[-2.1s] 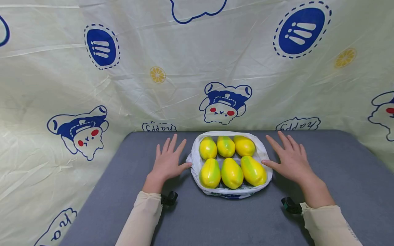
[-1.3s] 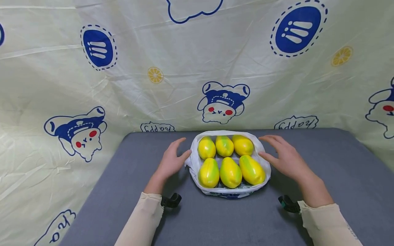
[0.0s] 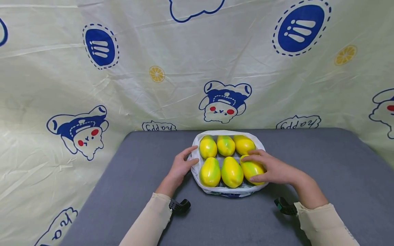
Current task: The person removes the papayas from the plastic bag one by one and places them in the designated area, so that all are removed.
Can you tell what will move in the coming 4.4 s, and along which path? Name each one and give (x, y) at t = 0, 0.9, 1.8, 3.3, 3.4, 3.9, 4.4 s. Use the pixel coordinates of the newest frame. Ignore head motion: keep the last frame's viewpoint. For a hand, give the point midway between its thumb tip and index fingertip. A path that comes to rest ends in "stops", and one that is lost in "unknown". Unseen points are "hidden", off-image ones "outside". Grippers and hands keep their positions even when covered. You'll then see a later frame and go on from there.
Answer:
yellow-green papaya: (253, 169) (256, 165) (276, 139) (280, 149) (280, 149) (279, 149) (283, 148)
right hand: (251, 170) (256, 164) (279, 136) (281, 146) (282, 145) (282, 144) (283, 138)

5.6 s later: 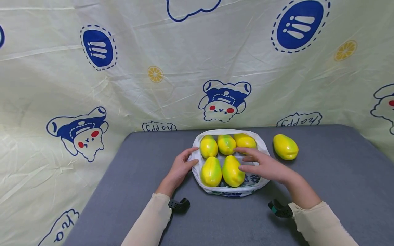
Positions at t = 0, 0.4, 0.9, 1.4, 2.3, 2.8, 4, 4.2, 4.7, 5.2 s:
yellow-green papaya: (233, 172) (233, 172) (233, 171) (234, 170) (252, 143) (270, 133) (304, 130) (307, 132) (312, 139) (310, 146)
right hand: (243, 157) (235, 165) (233, 167) (234, 167) (256, 140) (273, 129) (309, 123) (312, 125) (316, 131) (315, 137)

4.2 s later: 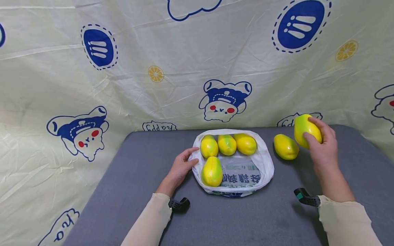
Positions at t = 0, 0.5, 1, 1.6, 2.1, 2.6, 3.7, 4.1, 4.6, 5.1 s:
yellow-green papaya: (307, 132) (312, 139) (311, 146) (307, 149) stops
right hand: (313, 125) (317, 131) (315, 137) (313, 141) (313, 140) (310, 134) (251, 140) (230, 153) (216, 166) (215, 173)

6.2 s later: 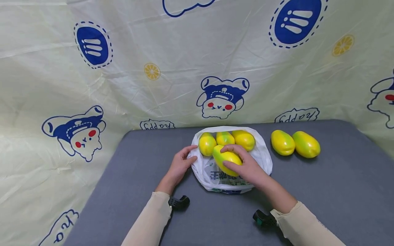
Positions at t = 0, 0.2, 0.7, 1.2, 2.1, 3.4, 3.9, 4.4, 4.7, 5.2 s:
yellow-green papaya: (227, 161) (233, 159) (256, 162) (286, 162) (305, 167) (307, 170) stops
right hand: (228, 157) (234, 155) (257, 155) (286, 153) (306, 160) (315, 152) (287, 142) (267, 137) (264, 141) (263, 144)

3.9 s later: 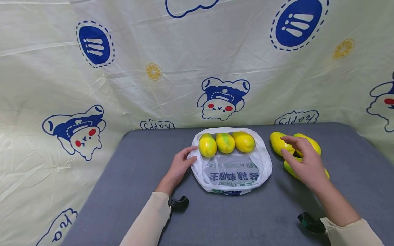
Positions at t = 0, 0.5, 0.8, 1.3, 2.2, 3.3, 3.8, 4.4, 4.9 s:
yellow-green papaya: (207, 146) (207, 146) (207, 146) (207, 146) (207, 146) (207, 146) (207, 147) (206, 145) (203, 136)
left hand: (204, 151) (204, 151) (204, 151) (203, 150) (208, 137) (217, 143) (217, 145) (217, 145) (211, 136)
right hand: (287, 144) (268, 139) (264, 142) (263, 146) (265, 149) stops

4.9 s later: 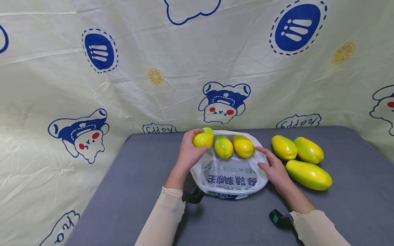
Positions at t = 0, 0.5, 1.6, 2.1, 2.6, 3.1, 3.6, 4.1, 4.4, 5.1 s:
yellow-green papaya: (203, 139) (181, 133) (167, 146) (168, 148) stops
left hand: (212, 139) (189, 133) (177, 143) (177, 145) (179, 141) (186, 137) (204, 136) (219, 145) (223, 147) (234, 143)

